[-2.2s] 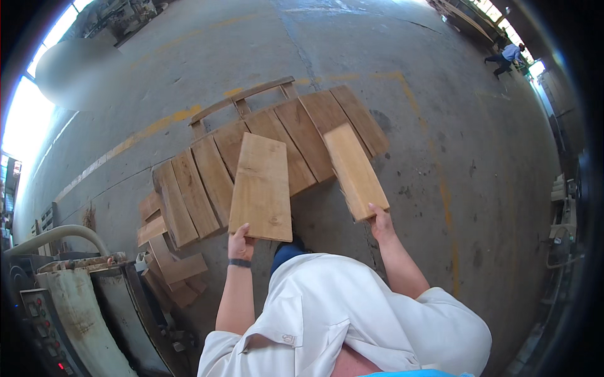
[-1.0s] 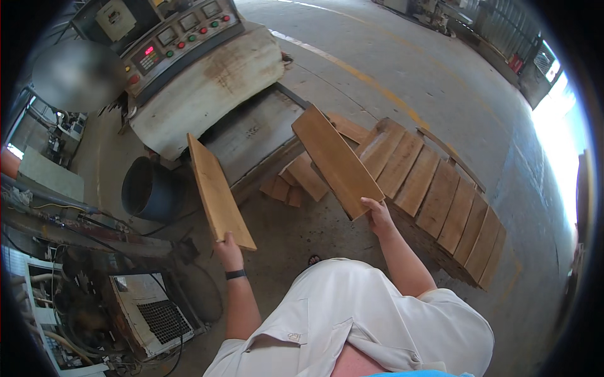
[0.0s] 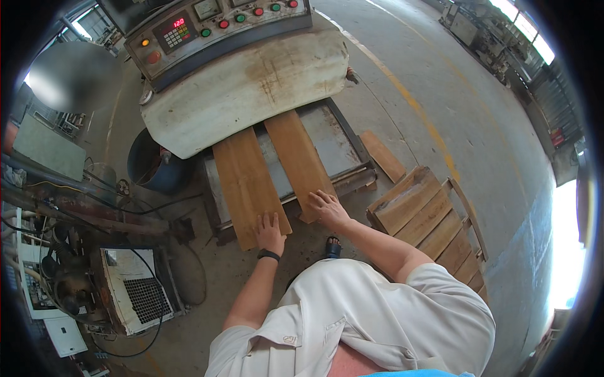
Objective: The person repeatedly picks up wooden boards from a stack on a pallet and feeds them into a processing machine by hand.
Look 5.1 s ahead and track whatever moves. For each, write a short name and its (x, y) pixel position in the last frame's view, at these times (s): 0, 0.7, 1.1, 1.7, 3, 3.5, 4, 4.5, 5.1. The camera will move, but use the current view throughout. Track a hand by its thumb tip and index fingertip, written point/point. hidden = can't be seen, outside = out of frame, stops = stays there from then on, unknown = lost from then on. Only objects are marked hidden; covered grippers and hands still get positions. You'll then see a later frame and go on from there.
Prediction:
wide light wooden board: (249, 188) (243, 160) (242, 157) (238, 152) hidden hidden hidden hidden hidden
narrow light wooden board: (299, 162) (289, 139) (286, 133) (281, 129) hidden hidden hidden hidden hidden
wide light wooden board: (454, 287) (454, 287) (454, 287) (454, 287) (454, 287) (454, 287) (454, 287) (454, 287) (458, 309)
left hand: (284, 237)/(275, 214) (270, 194)/(263, 173) (267, 182)/(260, 163) (261, 165)/(252, 148) (364, 300)/(373, 291) (403, 314)/(411, 308) (447, 311)/(453, 306) (442, 313)/(444, 306) (445, 326)/(439, 324)
right hand: (322, 217)/(308, 200) (300, 167)/(289, 158) (295, 158)/(284, 146) (293, 159)/(287, 148) (322, 357)/(325, 356) (345, 354)/(347, 353) (396, 354)/(396, 353) (433, 340)/(429, 340) (447, 337)/(445, 333)

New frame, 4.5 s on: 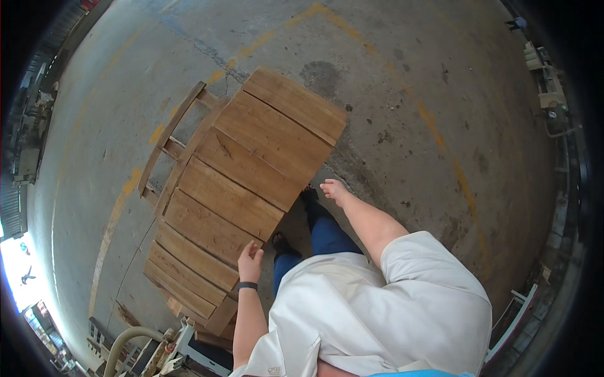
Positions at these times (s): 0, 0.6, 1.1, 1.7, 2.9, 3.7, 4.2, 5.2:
wide light wooden board: (231, 198) (264, 155) (249, 162) (229, 154) (214, 357) outside outside outside
narrow light wooden board: (297, 104) (297, 104) (296, 96) (301, 120) (280, 244) outside outside outside
left hand: (261, 251)/(254, 242) (286, 209)/(287, 209) (250, 211)/(250, 208) (236, 216)/(229, 206) (248, 374)/(238, 370) outside outside outside
right hand: (319, 186)/(323, 183) (305, 188)/(301, 186) (329, 138)/(339, 111) (317, 163)/(320, 146) (308, 258)/(306, 247) outside outside (227, 372)/outside

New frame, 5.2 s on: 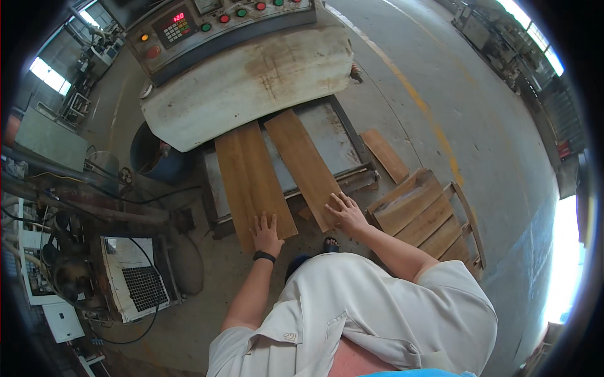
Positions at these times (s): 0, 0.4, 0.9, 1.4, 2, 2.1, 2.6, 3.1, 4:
wide light wooden board: (253, 186) (245, 162) (241, 146) (240, 146) (247, 137) (257, 137) hidden hidden hidden
narrow light wooden board: (305, 168) (290, 143) (278, 129) (277, 125) (280, 121) (280, 121) hidden hidden hidden
left hand: (283, 242)/(274, 215) (272, 205)/(263, 181) (266, 185)/(259, 164) (260, 172)/(252, 153) (280, 147)/(285, 130) (329, 167)/(342, 147) outside outside unknown
right hand: (338, 226)/(327, 206) (309, 184)/(299, 168) (294, 158)/(287, 145) (285, 146)/(283, 140) (342, 213)/(346, 209) (351, 262)/(356, 258) (324, 329)/(330, 331) (312, 354)/(314, 356) (371, 361)/(373, 363)

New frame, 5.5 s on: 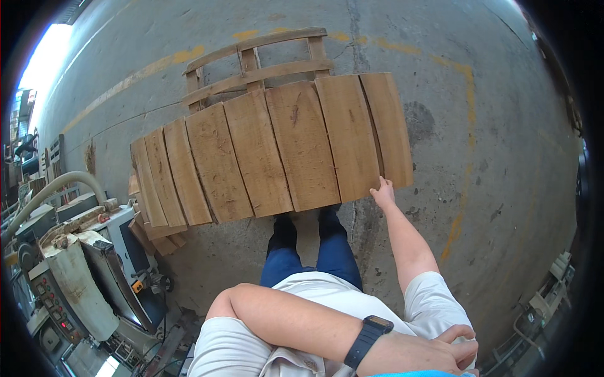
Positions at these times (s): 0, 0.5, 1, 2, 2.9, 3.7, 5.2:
wide wooden board with dark knot: (302, 146) (302, 146) (302, 146) (302, 146) (300, 145) (280, 141) (252, 147)
narrow wooden board with wavy edge: (389, 127) (389, 127) (389, 127) (389, 127) (387, 131) (387, 122) (355, 221)
left hand: outside outside/(396, 373) outside outside (300, 204)/(303, 205) (257, 199)/(257, 197) (224, 192)/(224, 182)
right hand: (372, 190)/(382, 177) (366, 186)/(381, 172) (369, 185)/(381, 170) (360, 181)/(378, 166) (368, 183)/(380, 186) (388, 171)/(410, 167) (352, 272)/(354, 261)

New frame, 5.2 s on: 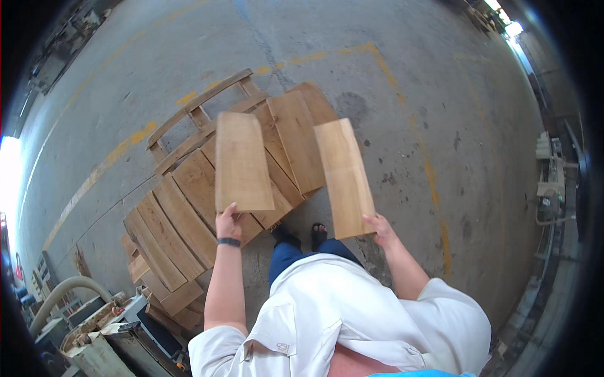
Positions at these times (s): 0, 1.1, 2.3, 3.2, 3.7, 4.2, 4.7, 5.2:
wide wooden board with dark knot: (243, 163) outside outside outside outside outside outside hidden
narrow wooden board with wavy edge: (344, 177) (204, 336) (151, 376) (142, 373) (139, 371) (134, 370) (134, 370) hidden
left hand: (234, 205)/(231, 199) outside outside outside outside outside (167, 359)/(161, 356) (200, 333)/(192, 326)
right hand: (365, 218)/(362, 213) (255, 335)/(247, 321) (172, 360)/(165, 363) (147, 360)/(145, 362) (144, 361)/(141, 361) (154, 358)/(149, 358) (242, 314)/(241, 307) (310, 314)/(312, 308)

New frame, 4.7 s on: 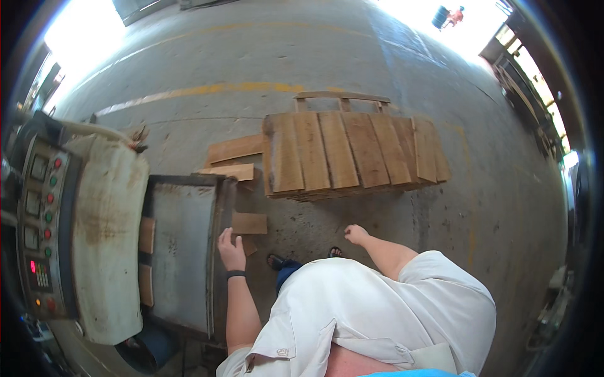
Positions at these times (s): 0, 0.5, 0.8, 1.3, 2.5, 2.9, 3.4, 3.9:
wooden board with dark bark edge: (284, 153) (284, 153) (284, 153) (282, 148) (282, 147) (287, 137) (281, 140) (299, 168)
narrow golden wooden board: (312, 151) (312, 151) (312, 151) (309, 146) (311, 144) (338, 148) (355, 177) (358, 182)
left hand: (238, 238)/(231, 230) (307, 227)/(302, 217) (294, 216)/(286, 212) (284, 194)/(269, 188) (279, 187)/(276, 185) (281, 183)/(281, 174) (275, 180)/(270, 177) (289, 190)/(287, 187)
right hand: (345, 237)/(345, 232) (390, 271)/(391, 268) (370, 239)/(370, 236) (322, 192)/(330, 182) (322, 191)/(324, 190) (363, 188)/(365, 182) (373, 216)/(372, 213) (379, 205)/(376, 202)

